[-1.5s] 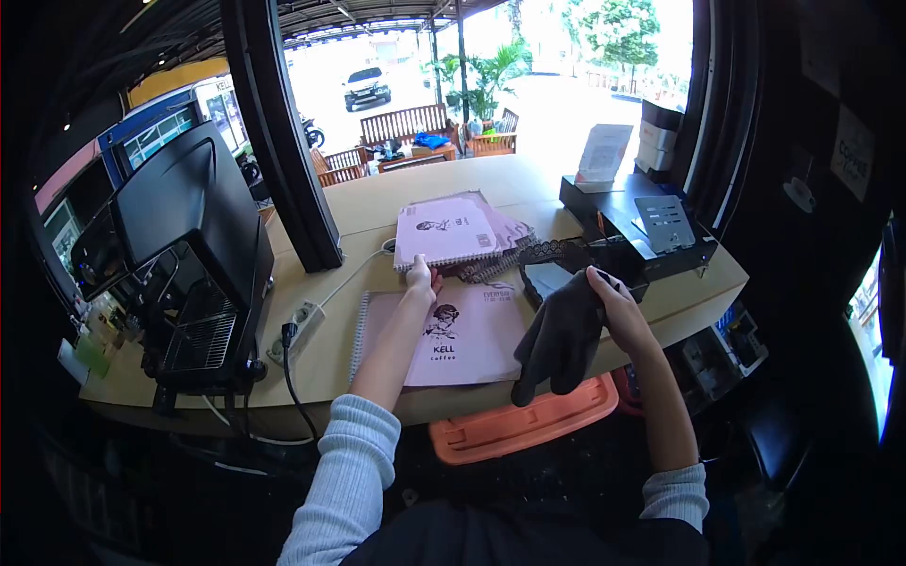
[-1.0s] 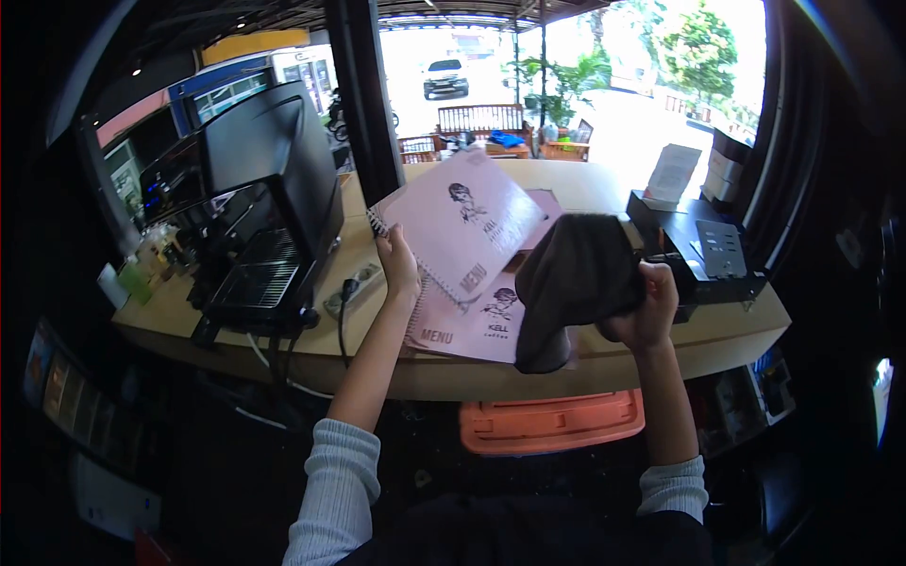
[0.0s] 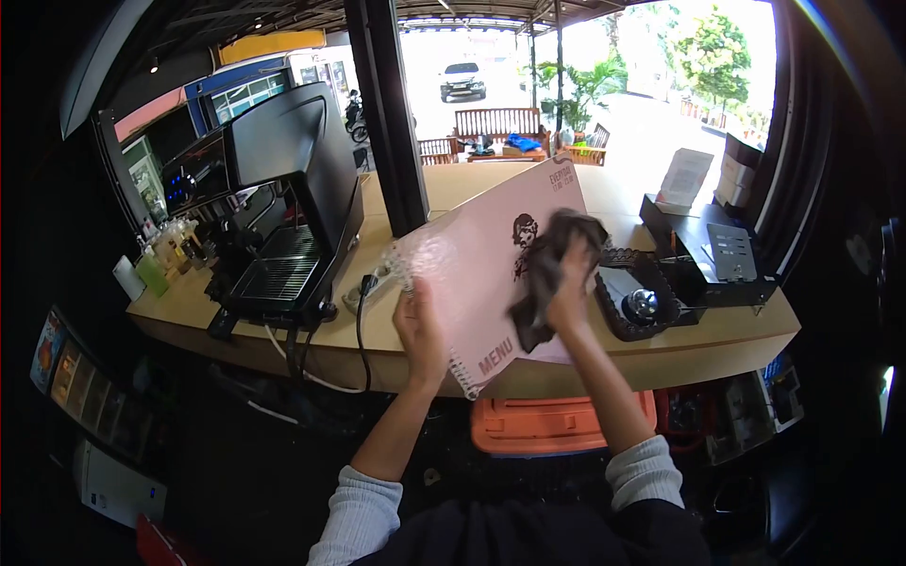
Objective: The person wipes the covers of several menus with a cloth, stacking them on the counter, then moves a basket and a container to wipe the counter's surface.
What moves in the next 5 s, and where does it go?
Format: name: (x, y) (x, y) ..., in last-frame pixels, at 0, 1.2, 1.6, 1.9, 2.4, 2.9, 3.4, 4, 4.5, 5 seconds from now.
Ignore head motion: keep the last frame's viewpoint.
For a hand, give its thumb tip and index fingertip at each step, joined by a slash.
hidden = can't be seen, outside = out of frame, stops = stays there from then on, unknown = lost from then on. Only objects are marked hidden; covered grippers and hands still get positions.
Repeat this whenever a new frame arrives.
dark gray cloth: (552, 272) (575, 268) (578, 224) (524, 233) (532, 345) (619, 306) (601, 341) (616, 262) (550, 344) (557, 333)
pink spiral-bound menu: (495, 272) (539, 277) (531, 280) (520, 262) (510, 241) (542, 262) (520, 304) (515, 313) (511, 310) (504, 311)
left hand: (417, 279)/(438, 273) (452, 264)/(464, 262) (450, 277)/(475, 284) (435, 274)/(460, 285) (518, 288)/(524, 256) (453, 271)/(429, 251) (436, 308)/(427, 292) (433, 309)/(428, 302) (432, 308)/(431, 301) (500, 311)/(487, 277)
right hand: (530, 272)/(555, 235) (547, 302)/(555, 270) (528, 263)/(554, 237) (481, 251)/(494, 214) (532, 280)/(526, 263) (624, 272)/(626, 264) (590, 302)/(591, 300) (601, 265)/(620, 250) (552, 365)/(550, 332) (545, 323)/(538, 310)

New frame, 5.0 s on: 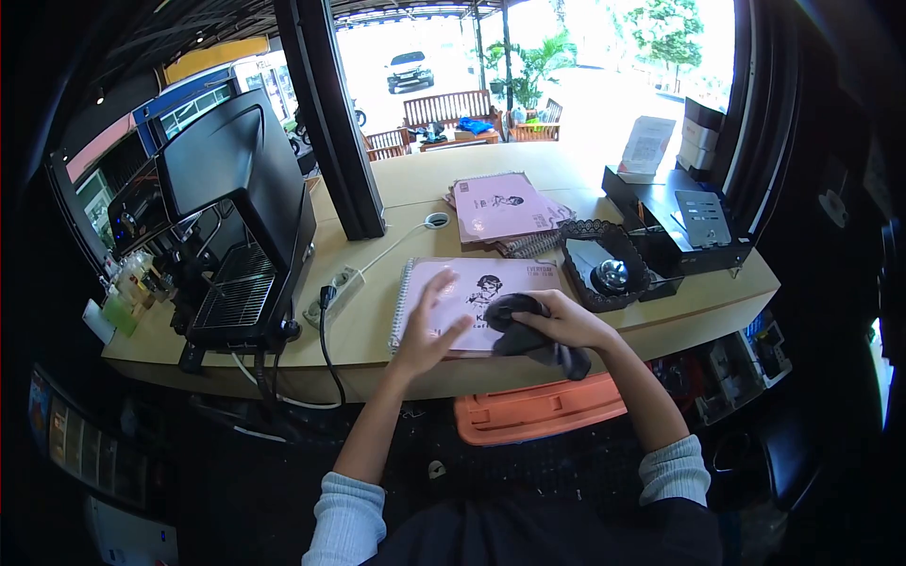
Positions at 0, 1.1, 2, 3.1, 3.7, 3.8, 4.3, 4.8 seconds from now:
dark gray cloth: (529, 328) (504, 279) (531, 268) (438, 273) (470, 293) (445, 309) (424, 323) (556, 305)
pink spiral-bound menu: (503, 205) (497, 202) (472, 180) (459, 282) (455, 281) (456, 279) (414, 238) (485, 247)
left hand: (464, 312)/(447, 276) (464, 222)/(453, 221) (490, 252)/(495, 245) (378, 302)/(397, 295) (377, 303)/(393, 284) (372, 307)/(388, 288) (363, 281)/(382, 262) (457, 275)/(421, 230)
right hand: (515, 320)/(506, 306) (505, 240)/(502, 236) (533, 213)/(515, 203) (418, 264)/(415, 215) (422, 308)/(435, 265) (414, 322)/(423, 263) (401, 370)/(409, 313) (559, 254)/(562, 223)

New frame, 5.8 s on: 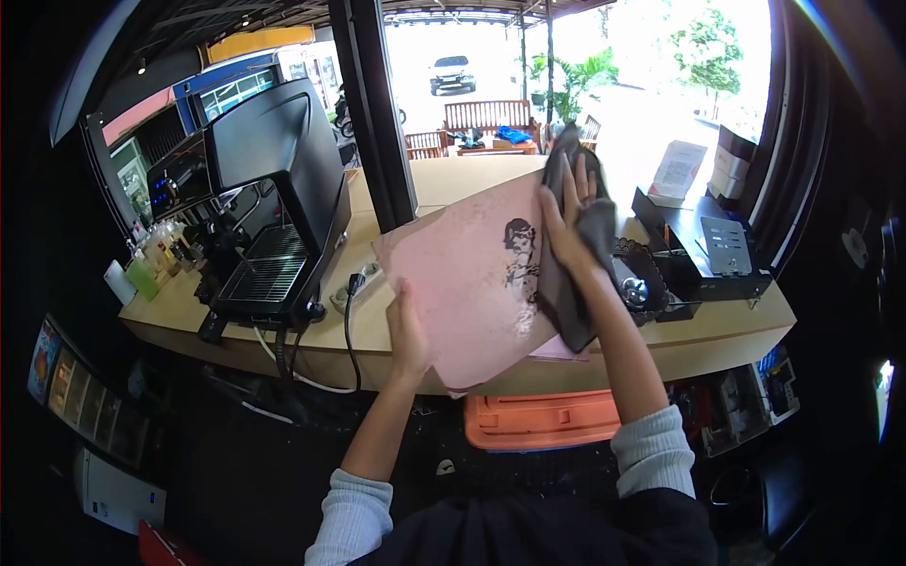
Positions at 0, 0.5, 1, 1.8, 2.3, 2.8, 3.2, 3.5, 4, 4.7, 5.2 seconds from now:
dark gray cloth: (572, 248) (489, 262) (621, 292) (634, 292) (560, 342) (561, 317) (552, 319) (551, 315) (567, 340) (566, 342) (574, 299)
pink spiral-bound menu: (478, 276) (479, 229) (538, 247) (501, 306) (499, 307) (497, 319) stops
pink spiral-bound menu: (541, 214) (541, 214) (541, 214) (541, 214) (541, 214) (541, 214) (541, 199) (539, 185) (502, 225) (437, 276) (435, 269)
left hand: (398, 276)/(432, 269) (401, 289)/(450, 252) (474, 255)/(455, 220) (427, 280)/(423, 273) (429, 295)/(420, 289) (495, 254)/(485, 245) (520, 228)/(517, 243) (514, 203)/(522, 204) (364, 256)/(441, 253) (342, 293)/(368, 287) (359, 279)/(390, 269)
right hand: (541, 192)/(566, 162) (448, 307)/(468, 241) (617, 250)/(624, 215) (651, 261)/(651, 234) (546, 318)/(543, 288) (544, 263)/(551, 237) (524, 298)/(529, 280) (525, 287)/(537, 267) (584, 245)/(574, 232) (562, 308)/(567, 302) (566, 255)/(573, 252)

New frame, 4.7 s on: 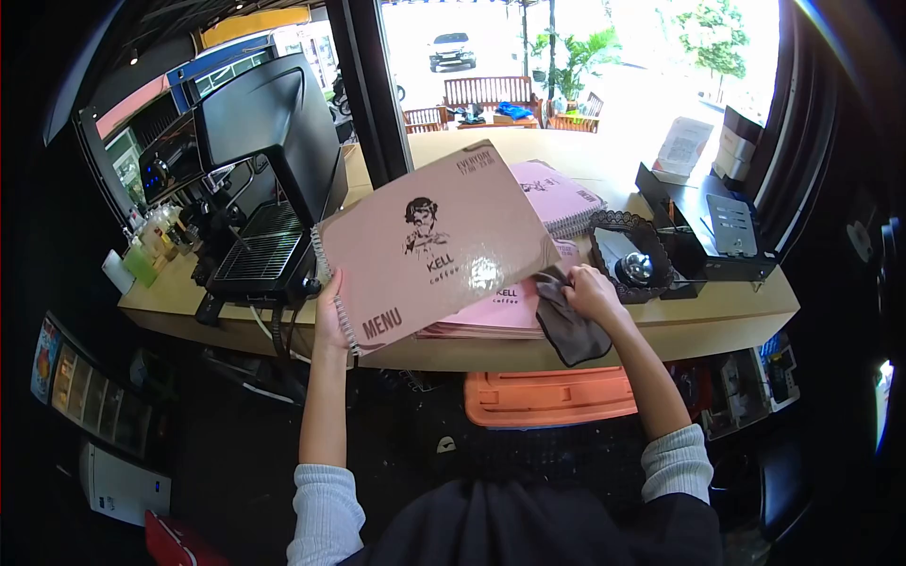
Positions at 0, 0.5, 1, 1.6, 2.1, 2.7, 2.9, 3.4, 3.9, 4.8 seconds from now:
dark gray cloth: (569, 317) (580, 265) (477, 213) (496, 231) (607, 346) (584, 200) (478, 253) (527, 198) (585, 317) (606, 263)
pink spiral-bound menu: (432, 243) (434, 235) (472, 243) (463, 201) (516, 221) (486, 248) (492, 225) (489, 201) (534, 215) (506, 278)
left hand: (336, 266)/(363, 260) (353, 251)/(385, 241) (407, 261)/(421, 246) (418, 246)/(438, 230) (431, 216)/(374, 188) (396, 250)/(425, 238) (388, 251)/(421, 239) (443, 229)/(480, 216) (542, 273)/(531, 222) (427, 270)/(411, 260)
right hand: (564, 282)/(570, 276) (570, 222)/(577, 220) (453, 232)/(452, 192) (445, 290)/(472, 232) (601, 248)/(598, 225) (542, 207)/(553, 176) (431, 320)/(425, 274) (463, 263)/(504, 181) (613, 223)/(615, 187) (614, 217)/(609, 205)

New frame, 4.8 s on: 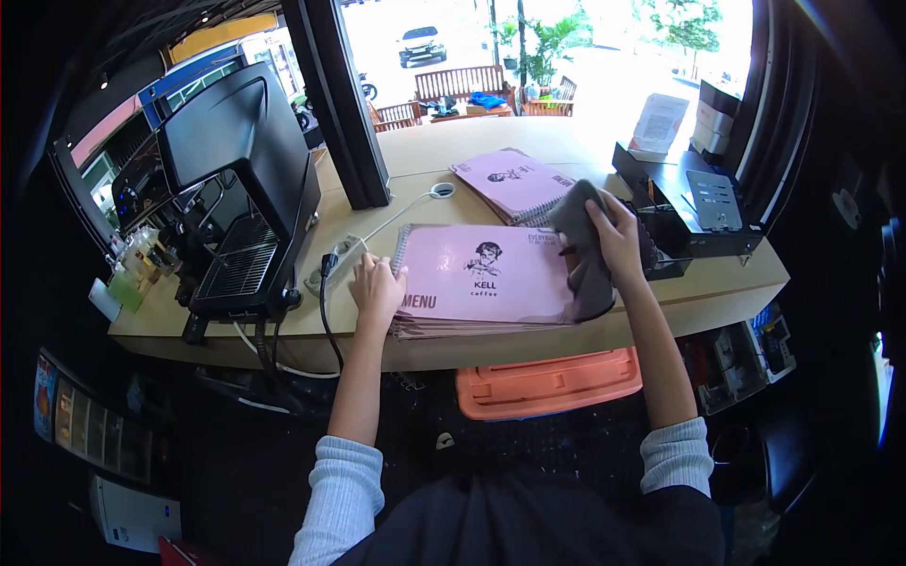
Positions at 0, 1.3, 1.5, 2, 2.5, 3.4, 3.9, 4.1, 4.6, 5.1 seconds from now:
dark gray cloth: (583, 252) (538, 233) (533, 273) (600, 225) (581, 215) (553, 231) (510, 313) (574, 278) (578, 333) (440, 346)
pink spiral-bound menu: (512, 181) (512, 181) (512, 181) (512, 181) (500, 160) (410, 132) (421, 237) (441, 252) (425, 306) (382, 366)
left hand: (403, 271)/(387, 262) (476, 181)/(470, 170) (507, 168)/(504, 172) (530, 220)/(516, 199) (483, 195)/(485, 189) (322, 108)/(325, 107) (270, 188)/(287, 192) (309, 215)/(326, 221) (292, 274)/(324, 273) (308, 367)/(344, 341)
right hand: (589, 202)/(584, 190) (581, 202)/(569, 190) (534, 258)/(519, 245) (595, 207)/(600, 196) (564, 199)/(568, 191) (541, 217)/(548, 215) (513, 267)/(504, 240) (565, 258)/(552, 231) (598, 297)/(581, 280) (412, 340)/(417, 278)

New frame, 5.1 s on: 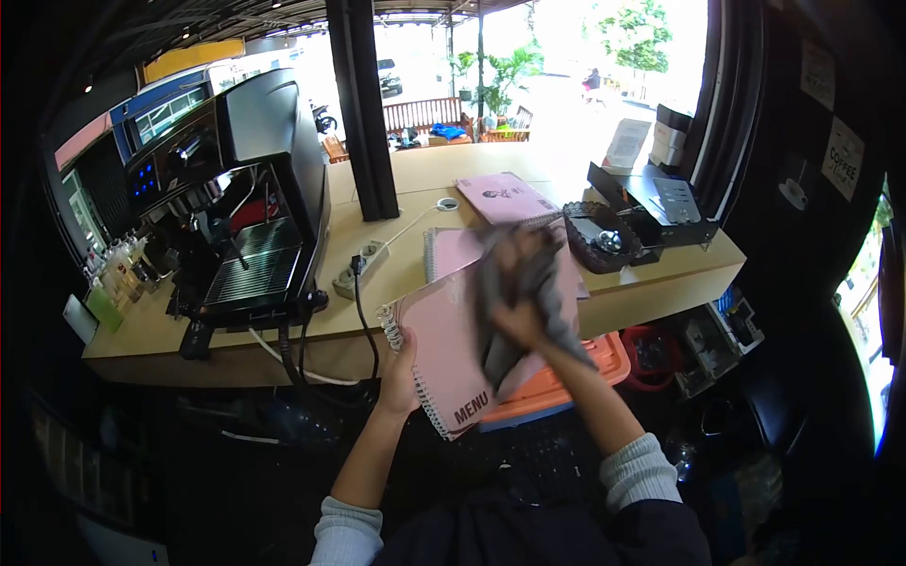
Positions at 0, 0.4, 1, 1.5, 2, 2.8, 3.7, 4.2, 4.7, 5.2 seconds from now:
dark gray cloth: (518, 300) (481, 305) (525, 306) (521, 316) (558, 336) (463, 319) (447, 285) (472, 305) (448, 392) (588, 321)
pink spiral-bound menu: (467, 325) (466, 312) (467, 296) (483, 233) (456, 282) (475, 292) (463, 290) (442, 278) (480, 242) (494, 251)
left hand: (405, 328)/(429, 307) (386, 314)/(412, 296) (371, 307)/(413, 287) (515, 318)/(498, 232) (473, 301)/(458, 249) (386, 305)/(414, 292) (366, 315)/(401, 288) (353, 318)/(384, 286) (472, 301)/(482, 248) (406, 246)/(394, 238)
right hand: (489, 301)/(499, 245) (458, 314)/(475, 262) (507, 305)/(529, 254) (479, 314)/(496, 250) (580, 277)/(564, 278) (430, 358)/(428, 311) (420, 328)/(406, 280) (448, 344)/(454, 287) (472, 305)/(484, 255) (582, 246)/(578, 236)

